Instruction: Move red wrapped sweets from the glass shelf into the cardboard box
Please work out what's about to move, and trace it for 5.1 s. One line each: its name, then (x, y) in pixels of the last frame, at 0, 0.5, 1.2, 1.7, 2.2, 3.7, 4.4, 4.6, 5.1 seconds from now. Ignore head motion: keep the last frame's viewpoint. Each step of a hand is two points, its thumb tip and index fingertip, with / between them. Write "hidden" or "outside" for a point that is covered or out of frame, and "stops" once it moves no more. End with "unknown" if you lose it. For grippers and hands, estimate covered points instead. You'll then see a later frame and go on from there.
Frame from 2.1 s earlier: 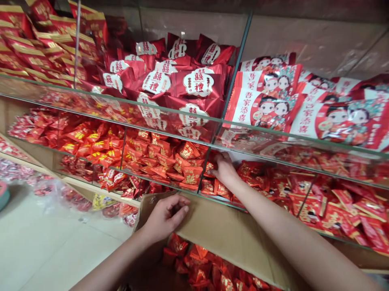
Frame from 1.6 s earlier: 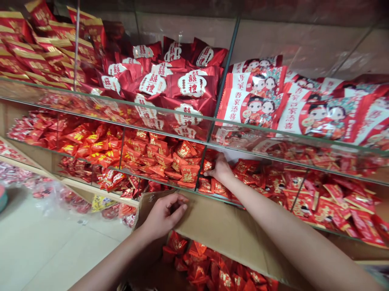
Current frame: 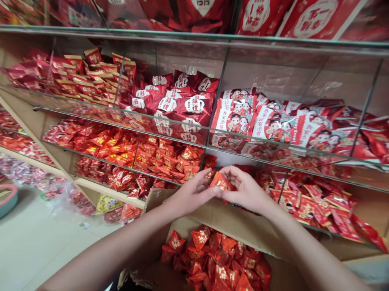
red wrapped sweet with gold print: (220, 183) (223, 195) (209, 169) (209, 170) (210, 168) (206, 172) (208, 171) stops
left hand: (215, 189)/(216, 174) (221, 199)/(222, 195) (235, 198)/(218, 190) (241, 196)/(217, 184) (235, 184)/(217, 177) (229, 187)/(218, 184) stops
right hand: (216, 191)/(217, 177) (231, 198)/(227, 195) (213, 172)/(208, 164) (212, 175)/(211, 167) (213, 172)/(212, 163) (209, 171)/(207, 171) (212, 168)/(214, 169) (212, 169)/(211, 168) (235, 167)/(237, 166)

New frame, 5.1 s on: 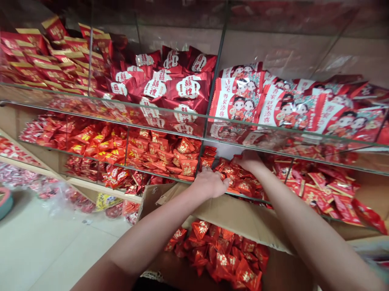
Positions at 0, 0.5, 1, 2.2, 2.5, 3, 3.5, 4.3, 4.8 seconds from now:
red wrapped sweet with gold print: hidden hidden hidden hidden hidden hidden hidden (229, 157) (227, 168)

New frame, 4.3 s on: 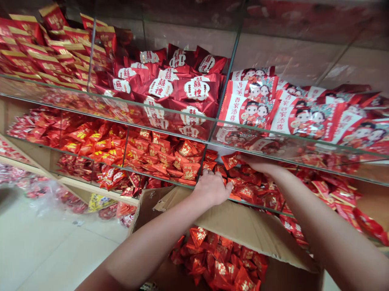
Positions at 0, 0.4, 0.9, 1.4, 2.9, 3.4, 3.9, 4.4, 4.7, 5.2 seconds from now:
red wrapped sweet with gold print: (231, 161) (230, 173) (231, 169) (232, 180) (232, 177) hidden hidden hidden hidden hidden
left hand: (232, 183)/(219, 178) (227, 182)/(221, 176) (225, 179)/(221, 164) (225, 184)/(224, 181) (229, 183)/(223, 184) stops
right hand: (239, 154)/(236, 153) (232, 177)/(230, 174) (236, 171)/(234, 162) (221, 176)/(219, 168) (229, 174)/(229, 172) (226, 164)/(224, 160) (219, 164)/(219, 158) (216, 166)/(219, 158) (218, 167)/(221, 157) (215, 167)/(223, 158)

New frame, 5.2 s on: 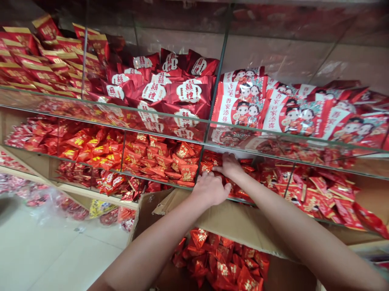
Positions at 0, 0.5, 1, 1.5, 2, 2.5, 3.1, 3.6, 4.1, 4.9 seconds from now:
red wrapped sweet with gold print: hidden hidden hidden hidden hidden (227, 173) (223, 169) (220, 169) (219, 166) (217, 163)
right hand: (213, 168)/(221, 158) (237, 170)/(236, 172) (225, 182)/(222, 177) (224, 168)/(218, 164) (224, 162)/(218, 157) (230, 166)/(224, 165) (226, 167)/(227, 170) (224, 167)/(224, 160) (217, 174)/(219, 160) (216, 172)/(219, 159)

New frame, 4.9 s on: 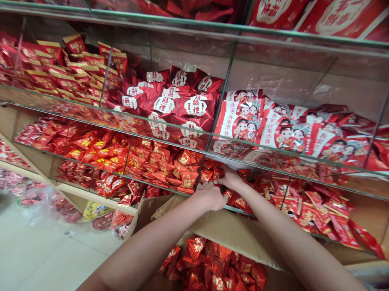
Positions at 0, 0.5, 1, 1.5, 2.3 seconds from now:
red wrapped sweet with gold print: hidden hidden (207, 189) (206, 191) (222, 193)
left hand: (230, 194)/(219, 190) (216, 250)/(226, 241) (165, 287)/(181, 280) outside (182, 275)/(196, 262)
right hand: (216, 181)/(219, 168) (221, 179)/(222, 170) (202, 197)/(202, 190) (204, 195)/(207, 197) (225, 200)/(227, 199)

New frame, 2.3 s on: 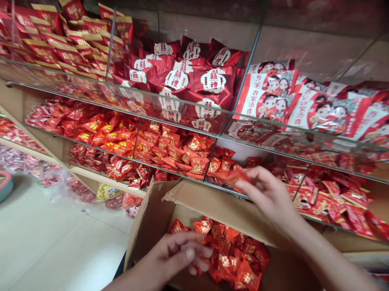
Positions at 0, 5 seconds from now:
left hand: (193, 251)/(206, 240) (217, 178)/(226, 152)
right hand: (236, 184)/(238, 183) (221, 168)/(228, 154)

